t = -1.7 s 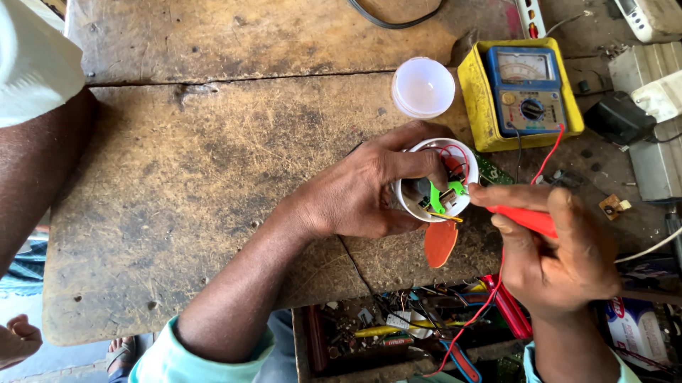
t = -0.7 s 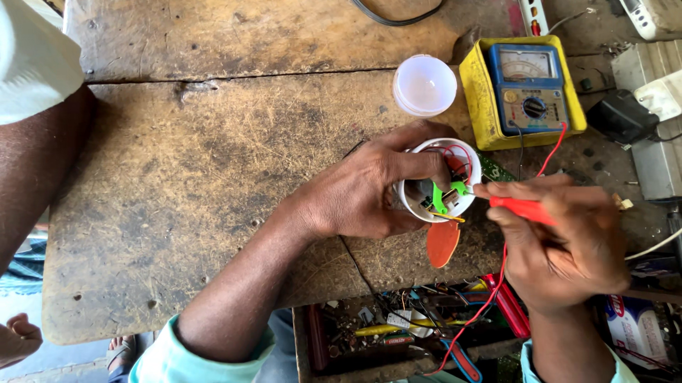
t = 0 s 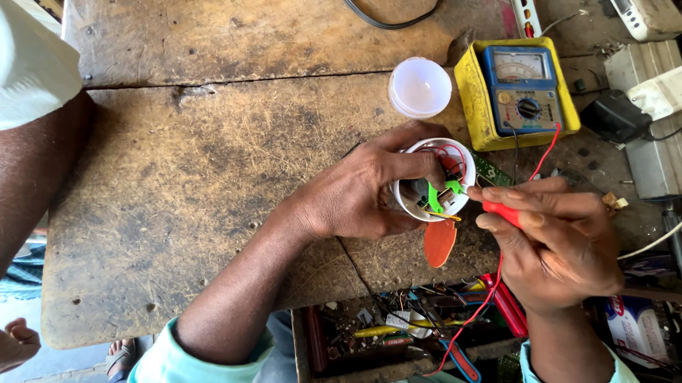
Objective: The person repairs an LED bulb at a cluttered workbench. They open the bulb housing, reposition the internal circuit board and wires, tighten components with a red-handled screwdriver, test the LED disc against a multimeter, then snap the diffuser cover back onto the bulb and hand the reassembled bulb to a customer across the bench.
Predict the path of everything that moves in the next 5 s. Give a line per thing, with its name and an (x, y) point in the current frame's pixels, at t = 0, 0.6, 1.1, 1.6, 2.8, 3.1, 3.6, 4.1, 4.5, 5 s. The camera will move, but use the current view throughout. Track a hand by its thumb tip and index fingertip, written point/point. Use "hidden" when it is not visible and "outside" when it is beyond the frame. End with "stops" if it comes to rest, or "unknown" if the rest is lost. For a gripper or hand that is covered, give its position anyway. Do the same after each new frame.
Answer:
white bulb housing with green bracket: (436, 180) (436, 182) (433, 180) (435, 176) (449, 172) (450, 172) (447, 172) stops
red-handled screwdriver: (505, 212) (512, 210) (530, 209) (470, 210) (480, 156) (478, 155) (461, 171) (455, 168) (476, 174) (458, 172)
round LED disc with orange back: (439, 243) (439, 244) (436, 244) (441, 239) (453, 234) stops
left hand: (420, 229)/(442, 188) (417, 231)/(442, 192) (416, 229)/(441, 192) (424, 225)/(446, 181) (449, 214)/(456, 118) (449, 215)/(457, 115) (446, 215)/(456, 120) stops
right hand: (486, 204)/(506, 188) (494, 204)/(541, 184) (508, 200)/(531, 188) (471, 217)/(465, 199) (455, 157)/(454, 138) (455, 154)/(455, 135) (443, 164)/(452, 147) (441, 163)/(448, 151) (455, 162)/(458, 144) (441, 162)/(448, 151)

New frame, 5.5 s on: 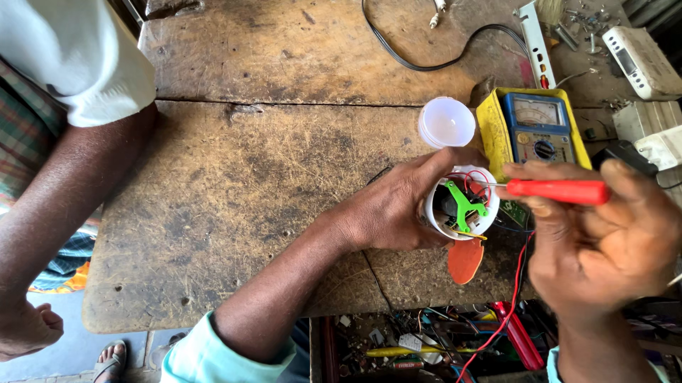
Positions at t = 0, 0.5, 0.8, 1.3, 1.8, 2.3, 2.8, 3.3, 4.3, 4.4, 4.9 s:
red-handled screwdriver: (541, 189) (509, 188) (511, 188) (500, 195) (501, 187) (497, 189) (496, 194) (495, 199) (488, 193) (494, 187) (486, 193)
left hand: (456, 249)/(482, 163) (456, 247)/(479, 182) (453, 248)/(475, 183) (455, 247)/(469, 183) (450, 246)/(469, 177) (446, 246)/(460, 179) stops
right hand: (537, 185)/(583, 157) (507, 193)/(545, 158) (508, 191)/(547, 161) (485, 195)/(526, 171) (487, 194)/(527, 157) (490, 189)/(526, 151) (473, 203)/(514, 162) (468, 196)/(508, 164) (468, 198)/(508, 162) (478, 192)/(511, 156) (471, 191)/(495, 173)

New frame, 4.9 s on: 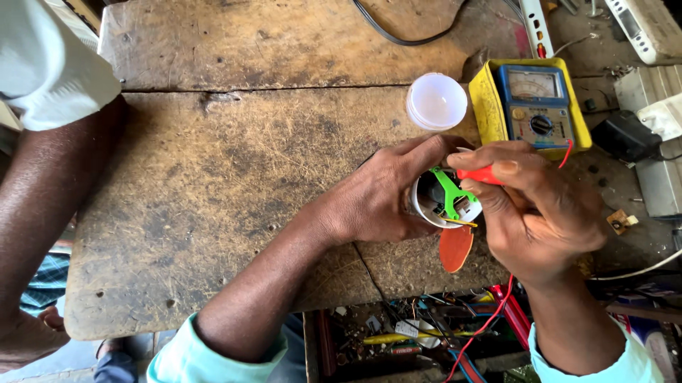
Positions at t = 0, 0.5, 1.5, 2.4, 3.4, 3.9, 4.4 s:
white bulb housing with green bracket: (448, 193) (427, 183) (423, 182) (447, 177) (452, 181) stops
red-handled screwdriver: (480, 174) outside (503, 228) (520, 223) (506, 204) (507, 199) (503, 194)
round LED disc with orange back: (456, 248) (439, 247) (436, 247) (456, 241) (462, 243) stops
left hand: (438, 229)/(454, 163) (412, 228)/(430, 155) (415, 228)/(423, 146) (439, 227)/(458, 167) (440, 231)/(455, 185) (441, 233)/(457, 187) (445, 236)/(460, 188)
right hand: (465, 173)/(489, 154) (623, 210)/(659, 198) (489, 216)/(486, 208) (475, 213)/(480, 199) (473, 220)/(469, 202) stops

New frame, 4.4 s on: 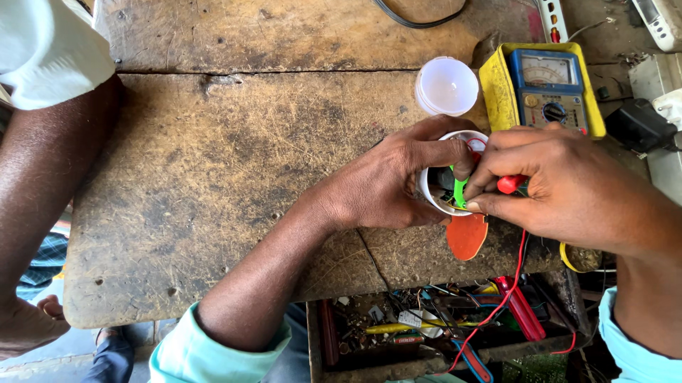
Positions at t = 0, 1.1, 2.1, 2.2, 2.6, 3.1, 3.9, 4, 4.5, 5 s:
red-handled screwdriver: (509, 184) (613, 206) (540, 220) (536, 220) (527, 221) (527, 221) (519, 223) (512, 227) (512, 219) (506, 221)
left hand: (449, 226)/(467, 177) (441, 224)/(456, 179) stops
right hand: (480, 214)/(474, 193) (554, 186)/(560, 168) (532, 213)/(587, 192) (527, 215)/(580, 192) (518, 217)/(562, 192) (520, 220)/(562, 195) (504, 222)/(550, 189) (495, 223)/(538, 201) (489, 225)/(536, 185) (482, 221)/(531, 184)

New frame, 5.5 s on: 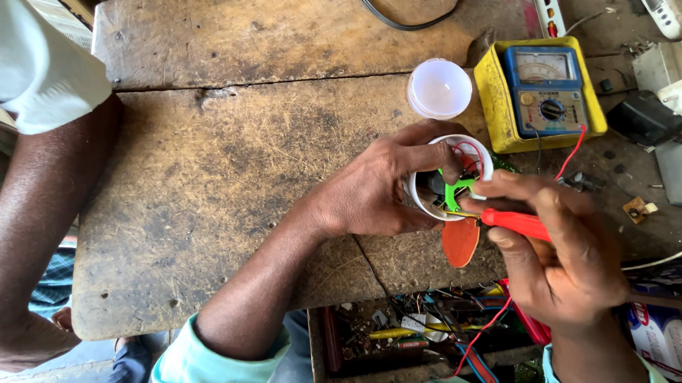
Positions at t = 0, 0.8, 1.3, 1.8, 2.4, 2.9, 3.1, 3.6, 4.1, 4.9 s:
white bulb housing with green bracket: (451, 178) (451, 180) (452, 176) (453, 177) (453, 178) (451, 176) (451, 177) (451, 177) (448, 168) (440, 157)
red-handled screwdriver: (507, 221) (507, 224) (514, 221) (511, 219) (511, 220) (507, 216) (502, 219) (504, 221) (526, 214) hidden
round LED disc with orange back: (460, 243) (459, 242) (461, 240) (461, 241) (460, 240) (459, 240) (458, 240) (461, 239) (460, 231) (457, 218)
left hand: (434, 227)/(452, 180) (436, 226)/(451, 179) (439, 228)/(454, 181) (435, 228)/(454, 178) (437, 227)/(454, 180) (434, 227)/(451, 180) (436, 229)/(452, 185) (437, 225)/(456, 177) (436, 221)/(454, 169) (436, 207)/(435, 98)
right hand: (485, 222)/(537, 188) (488, 229)/(539, 195) (487, 224)/(538, 194) (495, 214)/(544, 181) (474, 217)/(503, 196) (480, 226)/(528, 182) (476, 224)/(525, 193) (487, 221)/(525, 193) (514, 218)/(552, 187) (443, 249)/(474, 173)

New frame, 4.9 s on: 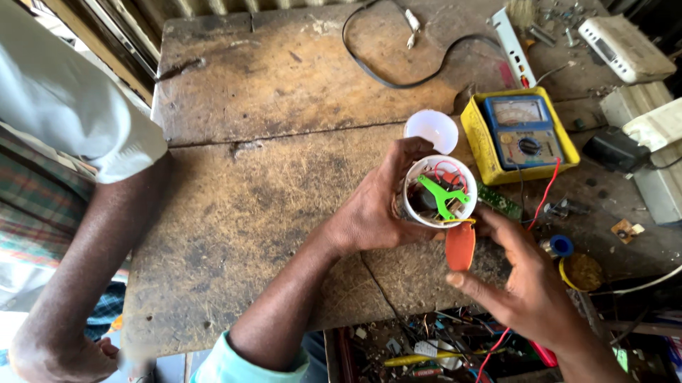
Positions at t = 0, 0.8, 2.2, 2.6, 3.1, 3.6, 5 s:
white bulb housing with green bracket: (440, 191) (444, 198) (446, 206) stops
round LED disc with orange back: (460, 247) (500, 213) (459, 208) (457, 207) (471, 205) (463, 207) (448, 210)
left hand: (441, 238)/(431, 141) (447, 246)/(441, 140) (434, 246)/(450, 151) (432, 239)/(443, 146) (444, 230)/(445, 151) (432, 256)/(448, 140) (432, 256)/(450, 170)
right hand: (452, 278)/(474, 205) (496, 254)/(504, 172) (486, 240)/(424, 181) (485, 242)/(426, 179) (483, 252)/(459, 167) (467, 255)/(464, 169) (447, 250)/(468, 204)

